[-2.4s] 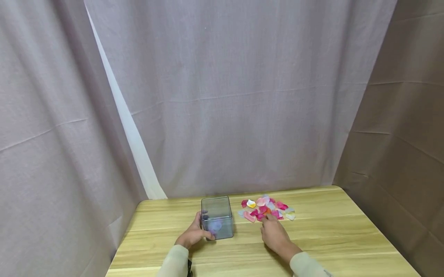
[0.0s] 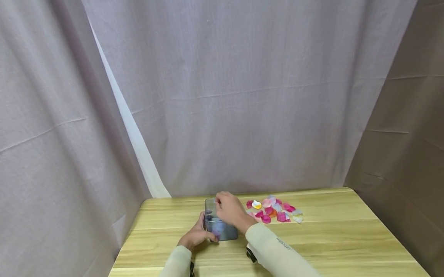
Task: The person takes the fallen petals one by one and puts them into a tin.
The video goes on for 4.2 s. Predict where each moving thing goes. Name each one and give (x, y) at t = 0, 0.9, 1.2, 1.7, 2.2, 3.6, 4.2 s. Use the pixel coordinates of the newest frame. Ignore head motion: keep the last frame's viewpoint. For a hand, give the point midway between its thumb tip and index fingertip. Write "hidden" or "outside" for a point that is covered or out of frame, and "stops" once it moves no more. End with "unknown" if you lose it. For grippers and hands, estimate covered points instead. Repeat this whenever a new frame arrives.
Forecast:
magenta petal: (281, 217) (281, 217) (281, 217) (281, 217) (281, 217) (281, 215) (281, 204)
right hand: (225, 204) (226, 211) (226, 210) (224, 209) (229, 217) (288, 215) (289, 202)

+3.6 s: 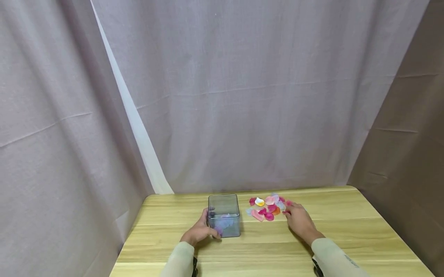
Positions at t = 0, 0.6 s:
magenta petal: (284, 212) (285, 202)
right hand: (291, 213) (292, 200)

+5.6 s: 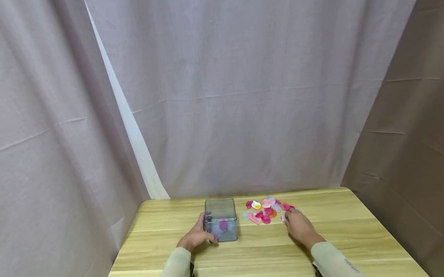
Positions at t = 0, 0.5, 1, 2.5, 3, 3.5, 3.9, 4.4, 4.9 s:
pale lavender-blue petal: (284, 219) (283, 217) (283, 217) (267, 207) (232, 208) hidden hidden hidden hidden
right hand: (291, 220) (289, 220) (292, 219) (277, 208) (243, 210) (228, 210) stops

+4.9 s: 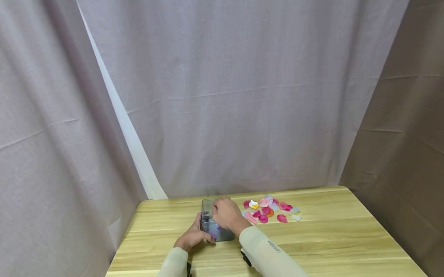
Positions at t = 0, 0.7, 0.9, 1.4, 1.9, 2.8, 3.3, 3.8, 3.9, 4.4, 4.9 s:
deep pink petal: (282, 218) (282, 218) (282, 218) (282, 218) (281, 219) (278, 217) (252, 217) (223, 208) (218, 205) (213, 206) (214, 207)
right hand: (223, 210) (220, 204) (226, 212) (257, 235) (288, 219) (287, 220) (260, 220) (231, 210) (227, 208) (224, 211) (224, 213)

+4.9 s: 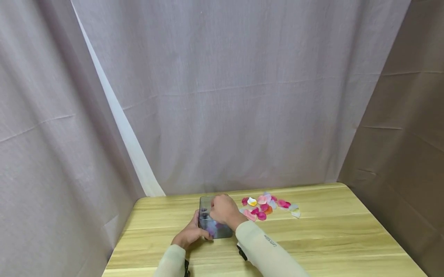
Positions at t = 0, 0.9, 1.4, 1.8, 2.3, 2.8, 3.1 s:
deep pink petal: (212, 205) (211, 220) stops
right hand: (222, 211) (218, 203) (238, 218) (254, 216) (268, 206) (270, 205) (269, 197)

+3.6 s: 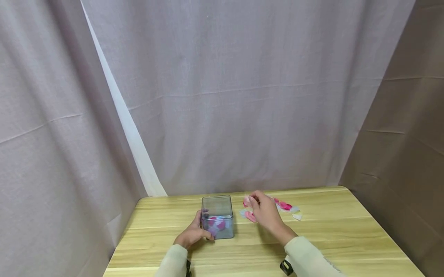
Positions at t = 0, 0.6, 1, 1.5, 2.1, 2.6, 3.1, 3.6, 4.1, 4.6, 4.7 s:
light pink petal: (247, 201) (212, 204) (211, 206) (210, 209) (214, 222) stops
right hand: (256, 198) (221, 203) (220, 205) (219, 207) (221, 207) (220, 205) (218, 206) (239, 234) (269, 213) stops

